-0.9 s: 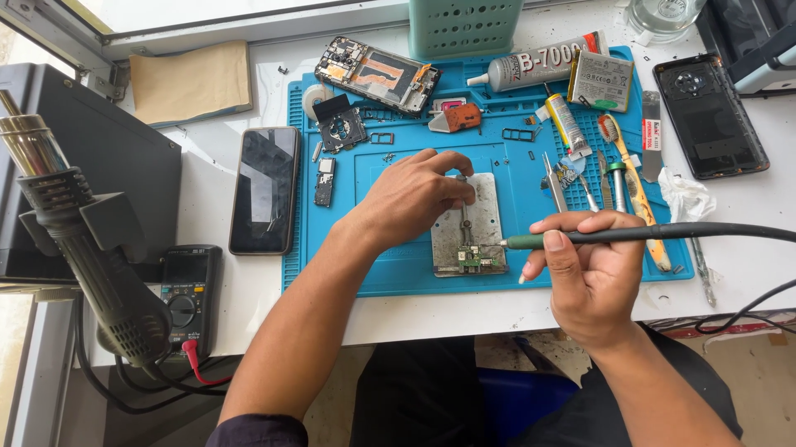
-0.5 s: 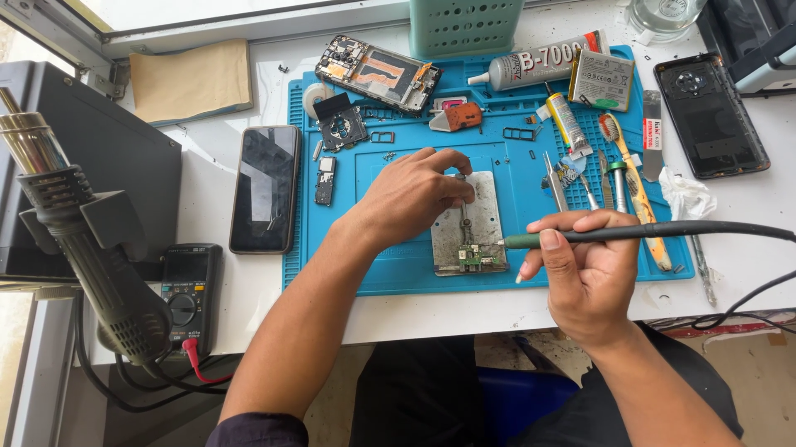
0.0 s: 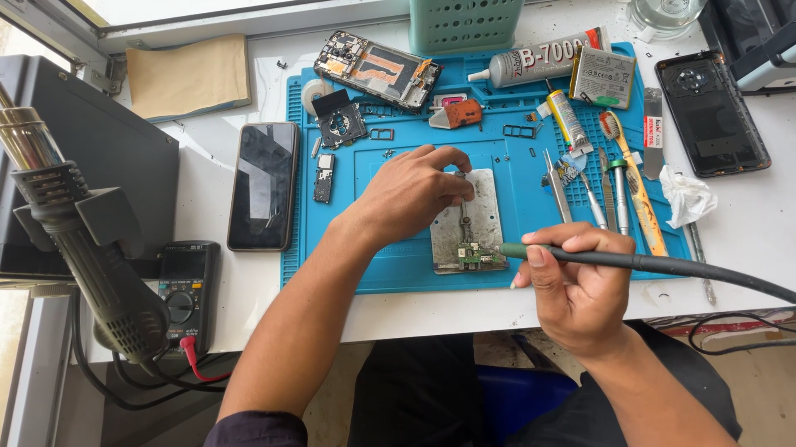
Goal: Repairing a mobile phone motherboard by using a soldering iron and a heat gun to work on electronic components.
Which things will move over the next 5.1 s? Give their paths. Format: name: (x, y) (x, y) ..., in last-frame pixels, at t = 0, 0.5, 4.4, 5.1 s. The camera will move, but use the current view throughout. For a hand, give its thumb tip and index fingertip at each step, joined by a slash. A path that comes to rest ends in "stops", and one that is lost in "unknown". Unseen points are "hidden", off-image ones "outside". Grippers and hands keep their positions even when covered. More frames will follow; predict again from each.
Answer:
left hand: (460, 200)/(470, 195) (458, 200)/(468, 194) (452, 196)/(464, 187) (408, 181)/(397, 134)

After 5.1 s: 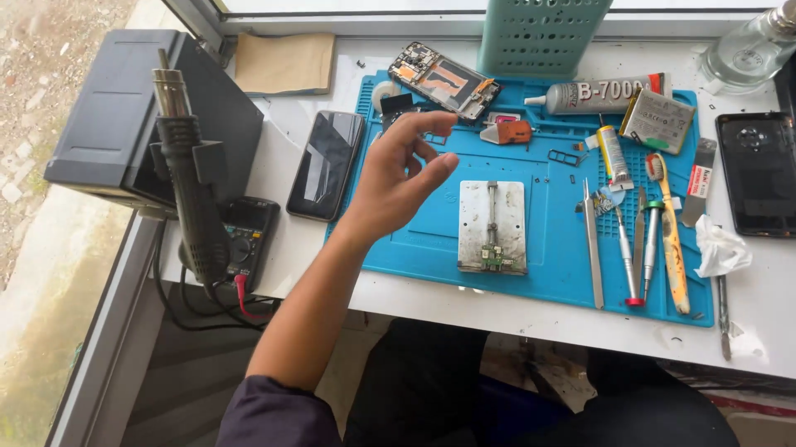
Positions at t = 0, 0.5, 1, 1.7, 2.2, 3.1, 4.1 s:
black heat gun with metal nozzle: (190, 180) (190, 180) (190, 180) (190, 180) (185, 169) (208, 234) (249, 116)
left hand: (454, 159)/(453, 118) (191, 257)/(204, 265) (83, 237)/(139, 205) (149, 297)/(176, 297) (170, 248)/(198, 210) (74, 267)/(120, 202) (136, 92)/outside

